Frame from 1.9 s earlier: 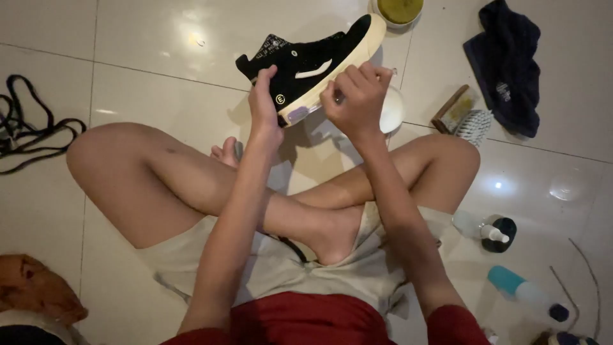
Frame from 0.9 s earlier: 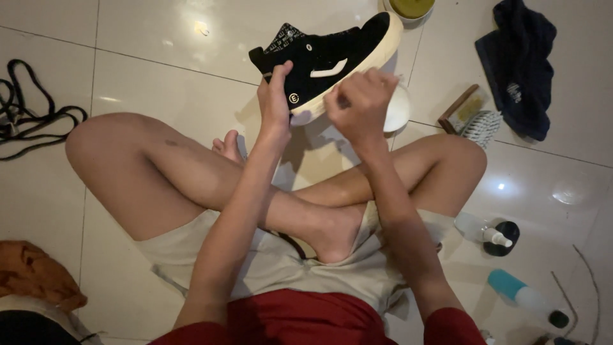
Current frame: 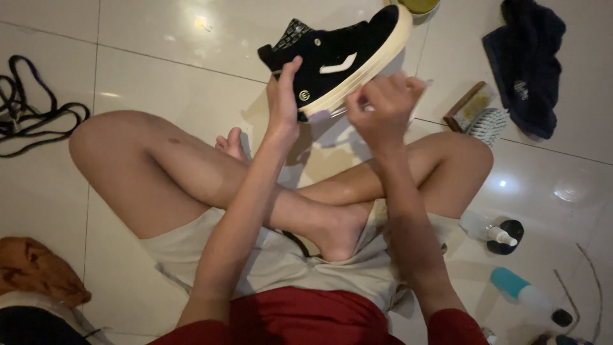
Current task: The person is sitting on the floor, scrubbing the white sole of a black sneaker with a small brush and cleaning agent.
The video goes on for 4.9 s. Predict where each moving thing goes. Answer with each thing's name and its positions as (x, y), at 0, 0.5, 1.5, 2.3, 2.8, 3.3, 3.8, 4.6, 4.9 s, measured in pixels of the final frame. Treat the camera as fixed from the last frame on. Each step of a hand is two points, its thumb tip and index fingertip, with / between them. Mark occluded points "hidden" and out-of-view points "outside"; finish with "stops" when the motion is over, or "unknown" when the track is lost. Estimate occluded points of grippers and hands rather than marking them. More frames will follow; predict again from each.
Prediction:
black sneaker with white sole: (338, 60) (340, 59) (334, 59) (327, 53) stops
purple toothbrush with clear handle: (360, 103) (371, 99) (357, 103) (354, 102) (372, 91) (359, 102) (361, 98) (371, 89) (367, 92)
left hand: (293, 63)/(302, 68) (293, 62)/(303, 67) (284, 57)/(291, 65) (277, 55)/(283, 63) stops
right hand: (362, 89)/(362, 104) (373, 77)/(378, 95) (356, 85)/(362, 100) (358, 84)/(355, 102) (380, 75)/(375, 93) (363, 85)/(360, 100) (366, 79)/(362, 95) (377, 74)/(371, 92) (375, 76)/(368, 93)

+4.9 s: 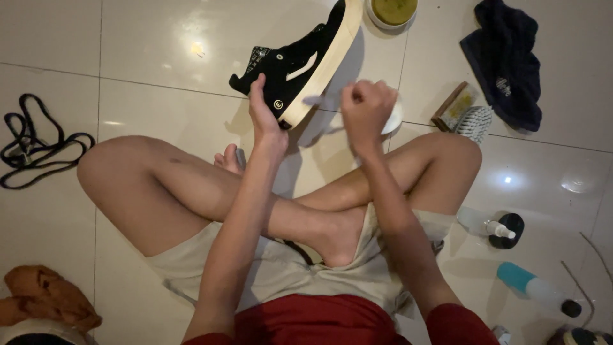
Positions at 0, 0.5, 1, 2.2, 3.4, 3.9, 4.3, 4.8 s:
purple toothbrush with clear handle: (348, 98) (338, 113) (335, 110) (346, 92) (326, 137) (325, 139) (324, 135) (326, 132)
left hand: (260, 71)/(268, 78) (258, 72)/(266, 78) (258, 70)/(266, 77) (258, 69)/(272, 75) (258, 75)/(281, 70) stops
right hand: (354, 82)/(348, 98) (343, 92)/(341, 110) (338, 93)/(338, 110) (354, 77)/(351, 94) (332, 146)/(329, 137) (328, 145)/(326, 137) (328, 140)/(327, 133) (330, 142)/(322, 125)

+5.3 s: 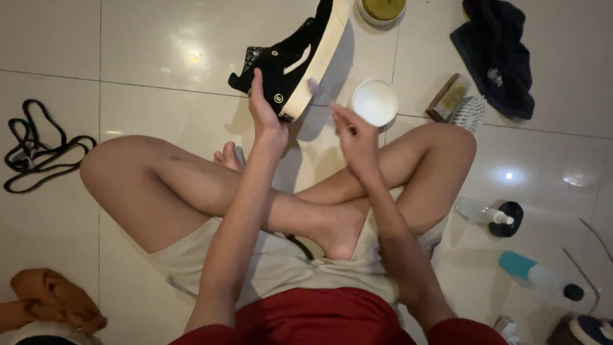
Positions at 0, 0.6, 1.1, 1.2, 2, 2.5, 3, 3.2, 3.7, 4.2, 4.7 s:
purple toothbrush with clear handle: (334, 111) (329, 126) (329, 120) (335, 114) (324, 136) (332, 122) (328, 127) (326, 130) (331, 121) (330, 122) (328, 126)
right hand: (335, 120)/(331, 109) (327, 126)/(324, 118) (326, 128)/(324, 111) (334, 123)/(332, 105) (319, 142)/(317, 128) (332, 130)/(328, 118) (328, 136)/(324, 120) (324, 137)/(321, 127) (332, 132)/(327, 115) (329, 127)/(327, 112) (328, 136)/(322, 122)

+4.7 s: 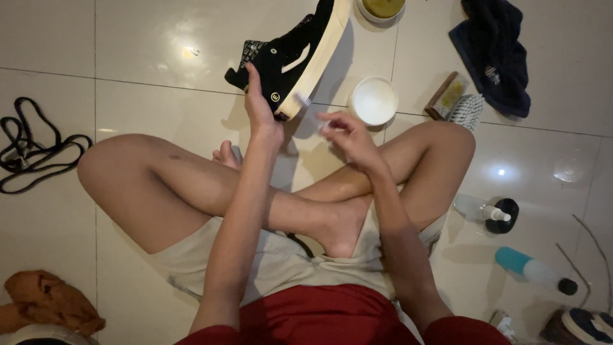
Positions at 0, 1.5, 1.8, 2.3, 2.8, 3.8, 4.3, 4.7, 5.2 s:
left hand: (245, 67)/(272, 69) (233, 58)/(251, 72) (234, 59)/(252, 74) (238, 69)/(263, 71) (236, 70)/(265, 72) (257, 61)/(266, 75) (255, 62)/(265, 73) (255, 64)/(266, 73) (269, 60)/(274, 66)

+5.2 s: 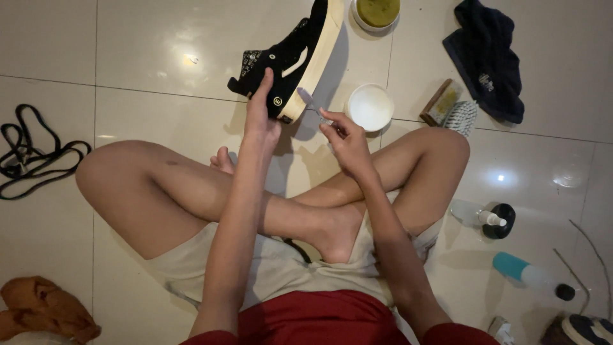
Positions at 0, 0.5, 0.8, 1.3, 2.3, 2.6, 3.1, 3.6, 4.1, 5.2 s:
purple toothbrush with clear handle: (327, 122) (335, 108) (326, 118) (328, 124) (324, 131) (318, 131) (325, 130) (333, 126) (326, 134) (323, 134)
left hand: (268, 66)/(273, 72) (269, 65)/(277, 70) (266, 70)/(280, 73) (269, 71)/(276, 72) (270, 73)/(277, 74) (272, 71)/(279, 73) (270, 74)/(279, 74) (276, 72)/(269, 83) (273, 73)/(268, 84) (269, 73)/(274, 82)
right hand: (322, 128)/(320, 113) (336, 116)/(333, 96) (326, 128)/(322, 106) (330, 133)/(323, 115) (325, 139)/(317, 120) (321, 139)/(311, 120) (326, 138)/(319, 121) (333, 132)/(327, 121) (324, 141)/(318, 125) (320, 141)/(316, 125)

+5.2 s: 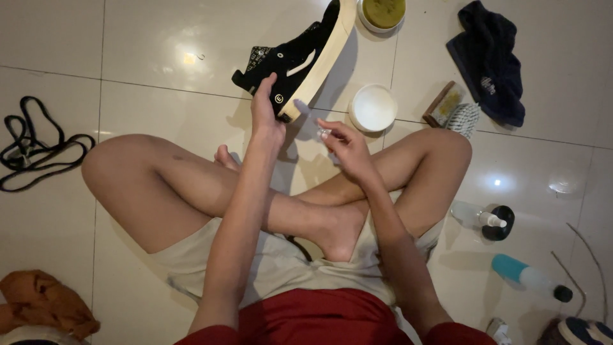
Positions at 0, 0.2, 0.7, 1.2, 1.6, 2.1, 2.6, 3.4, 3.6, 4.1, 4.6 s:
purple toothbrush with clear handle: (325, 131) (333, 124) (319, 135) (327, 129) (331, 122) (332, 118) (326, 128) (329, 122) (320, 134) (323, 125) (326, 122)
right hand: (322, 138)/(318, 123) (329, 131)/(326, 117) (317, 140)/(313, 128) (323, 135)/(319, 122) (326, 128)/(323, 117) (326, 124)/(323, 114) (318, 132)/(315, 125) (323, 126)/(320, 118) (312, 137)/(309, 130) (316, 129)/(311, 122) (318, 124)/(315, 117)

